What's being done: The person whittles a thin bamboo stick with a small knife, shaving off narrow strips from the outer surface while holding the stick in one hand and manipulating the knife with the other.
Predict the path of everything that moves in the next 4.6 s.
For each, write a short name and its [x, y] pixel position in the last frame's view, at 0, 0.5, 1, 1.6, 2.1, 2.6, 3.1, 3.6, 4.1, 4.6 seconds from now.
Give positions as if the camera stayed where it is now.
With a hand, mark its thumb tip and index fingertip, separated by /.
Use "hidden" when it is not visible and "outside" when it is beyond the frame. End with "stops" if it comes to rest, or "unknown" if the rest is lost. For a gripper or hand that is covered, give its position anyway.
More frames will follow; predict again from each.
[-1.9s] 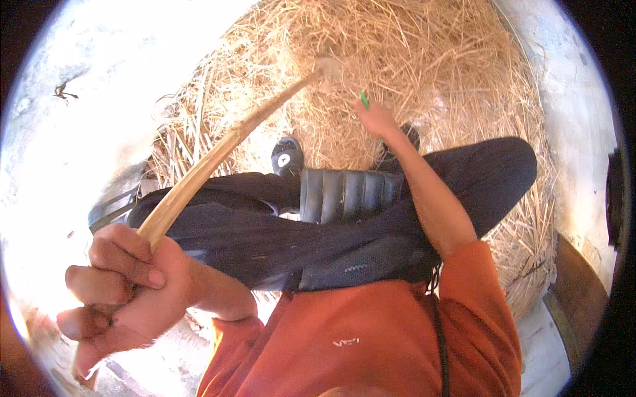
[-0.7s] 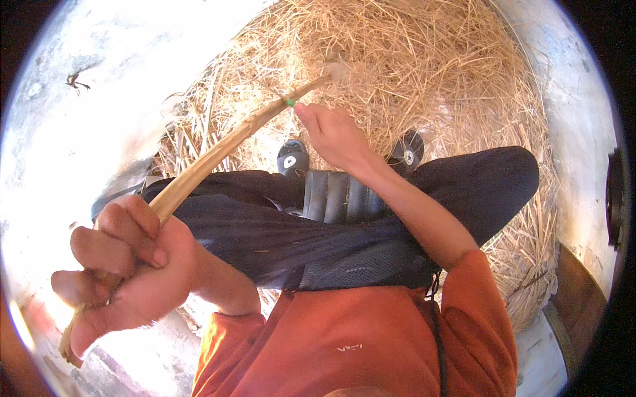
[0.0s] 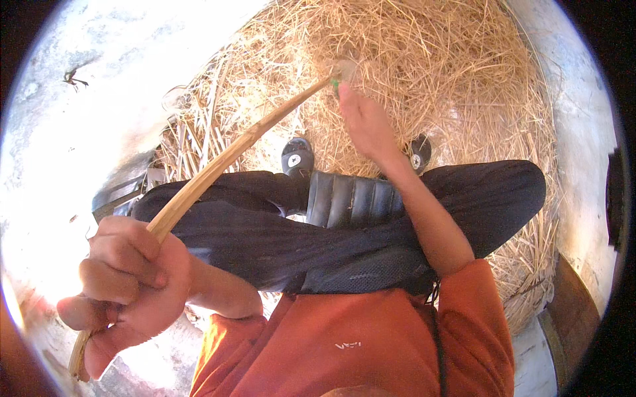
thin bamboo stick: [229, 155] [204, 142] outside [180, 140] [200, 314] [228, 346] [263, 316] [242, 320] [272, 282] [271, 216]
green utility knife: [336, 85] outside [319, 18] [338, 121] [408, 153] [287, 270] [286, 289] [302, 244] [312, 249] [318, 161]
left hand: [100, 377]/[121, 320] [238, 369]/[187, 339] unknown
right hand: [343, 88]/[346, 115] outside/[253, 1] [310, 23]/[318, 25] [331, 130]/[340, 104] [403, 171]/[380, 163] [297, 293]/[308, 279] [295, 302]/[314, 292] [306, 269]/[322, 265] [321, 269]/[326, 260] [321, 174]/[334, 188]

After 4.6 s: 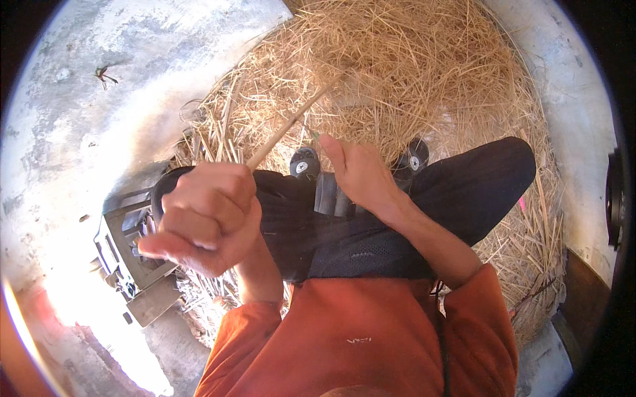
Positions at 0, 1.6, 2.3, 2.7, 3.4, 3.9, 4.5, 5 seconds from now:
thin bamboo stick: [280, 133] [249, 119] [245, 150] [244, 140] [252, 134] [239, 121] [229, 147] [248, 137]
green utility knife: [318, 138] [302, 115] [312, 107] [310, 101] [329, 77] [308, 100] [263, 155] [287, 131]
left hand: [131, 254]/[212, 241] [110, 198]/[170, 216] [125, 226]/[183, 228] [117, 214]/[165, 220] [114, 195]/[161, 203] [108, 196]/[154, 199] [123, 234]/[182, 222] [122, 239]/[181, 222]
right hand: [320, 145]/[333, 164] [307, 114]/[324, 138] [311, 116]/[328, 136] [310, 109]/[326, 125] [331, 75]/[339, 94] [368, 105]/[371, 95] [270, 163]/[289, 175] [291, 137]/[306, 151]

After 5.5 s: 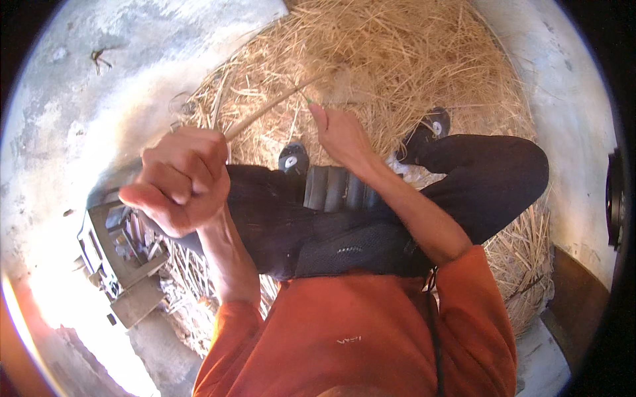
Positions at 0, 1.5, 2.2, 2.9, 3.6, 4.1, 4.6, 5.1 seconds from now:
thin bamboo stick: [264, 109] [244, 115] [261, 108] [272, 101] [263, 111] [276, 104] stops
green utility knife: [308, 101] [290, 114] [308, 99] [357, 110] [288, 136] [295, 122] [310, 102] [318, 98]
left hand: [110, 198]/[174, 196] [113, 182]/[164, 192] [113, 179]/[170, 191] [119, 182]/[177, 188] [131, 214]/[199, 210] [130, 210]/[201, 205] [120, 196]/[189, 198] [117, 193]/[186, 198]
right hand: [306, 111]/[318, 127] [288, 123]/[301, 127] [308, 106]/[319, 116] [340, 114]/[350, 121] [296, 131]/[303, 149] [305, 120]/[314, 146] [311, 105]/[323, 135] [322, 103]/[331, 125]

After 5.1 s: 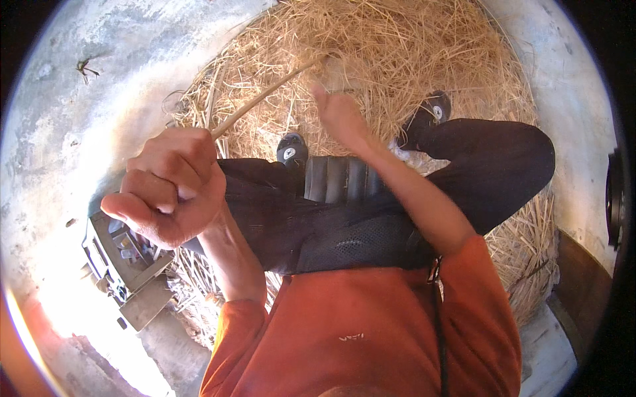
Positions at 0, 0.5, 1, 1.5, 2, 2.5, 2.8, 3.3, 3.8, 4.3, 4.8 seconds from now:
thin bamboo stick: [254, 101] [231, 103] [235, 110] [232, 113] [240, 108] [245, 107] [246, 108] [250, 107] [251, 102] [242, 100] [234, 91]
green utility knife: [312, 86] [306, 79] [256, 148] [319, 102] [261, 145] [283, 116] [279, 114] [297, 94] [293, 90] [305, 75] [301, 60]
left hand: [101, 212]/[172, 207] [94, 200]/[154, 202] [112, 229]/[186, 235] [108, 213]/[168, 221] [119, 220]/[187, 225] [117, 216]/[185, 225] [111, 208]/[173, 221] [117, 207]/[175, 220] [107, 193]/[162, 219] [97, 187]/[150, 209] [94, 156]/[134, 182]
right hand: [316, 92]/[327, 114] [313, 84]/[318, 107] [259, 158]/[283, 170] [320, 106]/[332, 117] [266, 154]/[288, 168] [285, 132]/[300, 147] [285, 124]/[301, 140] [299, 105]/[311, 125] [297, 90]/[313, 116] [310, 77]/[322, 99] [303, 66]/[316, 81]

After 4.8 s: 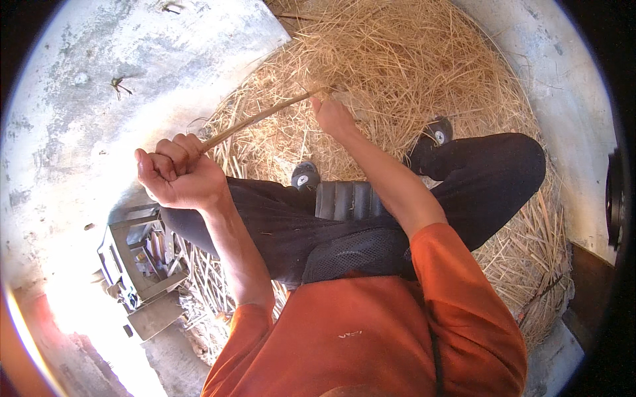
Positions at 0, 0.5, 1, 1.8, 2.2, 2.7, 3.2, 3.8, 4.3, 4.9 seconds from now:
thin bamboo stick: [252, 120] [262, 112] [229, 149] [236, 160] [238, 167] [216, 180] [213, 176] [209, 165] [211, 163] [222, 155]
green utility knife: [311, 95] hidden hidden [266, 192] [270, 192] [287, 202] [274, 172] [248, 164] [324, 138] [309, 144]
left hand: [140, 157]/[170, 182] [146, 151]/[175, 181] [90, 237]/[135, 256] [106, 286]/[123, 254] [109, 285]/[145, 278] [108, 273]/[150, 272] [111, 245]/[153, 271] [112, 250]/[149, 267] [98, 259]/[141, 268] [97, 264]/[142, 259]
right hand: [313, 100]/[325, 114] [342, 113]/[350, 116] [346, 79]/[361, 95] [268, 199]/[284, 204] [267, 205]/[290, 203] [282, 214]/[307, 215] [286, 179]/[297, 176] [259, 174]/[277, 186] [324, 149]/[332, 157] [307, 156]/[322, 164]

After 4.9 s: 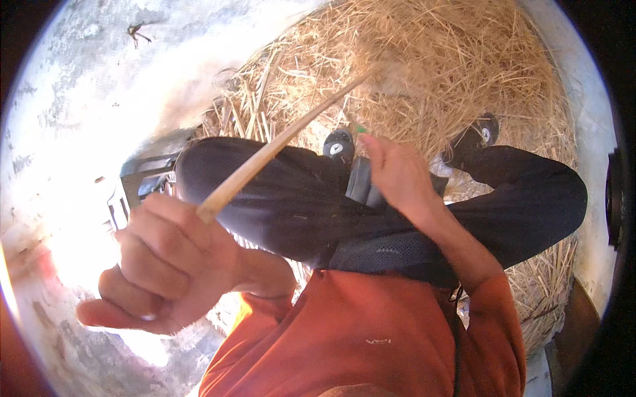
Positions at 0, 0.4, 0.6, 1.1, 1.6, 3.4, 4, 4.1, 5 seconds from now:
thin bamboo stick: [268, 152] [291, 147] [290, 147] [291, 144] [293, 137] [275, 152] [274, 149] [281, 149] [287, 129]
green utility knife: [361, 130] [322, 171] [327, 160] [334, 150] [338, 123] [319, 155] [344, 121] [334, 125] [369, 92]
left hand: [102, 313]/[159, 304] [106, 323]/[174, 311] [104, 328]/[174, 314] [94, 336]/[176, 318] [91, 332]/[168, 312] [91, 319]/[165, 300] [91, 313]/[162, 296] [89, 322]/[164, 299] [81, 285]/[143, 278]
right hand: [358, 146]/[370, 155] [331, 182]/[350, 196] [335, 167]/[351, 181] [343, 159]/[357, 172] [352, 130]/[362, 142] [321, 164]/[340, 177] [342, 136]/[351, 153] [345, 134]/[352, 147] [369, 103]/[378, 120]

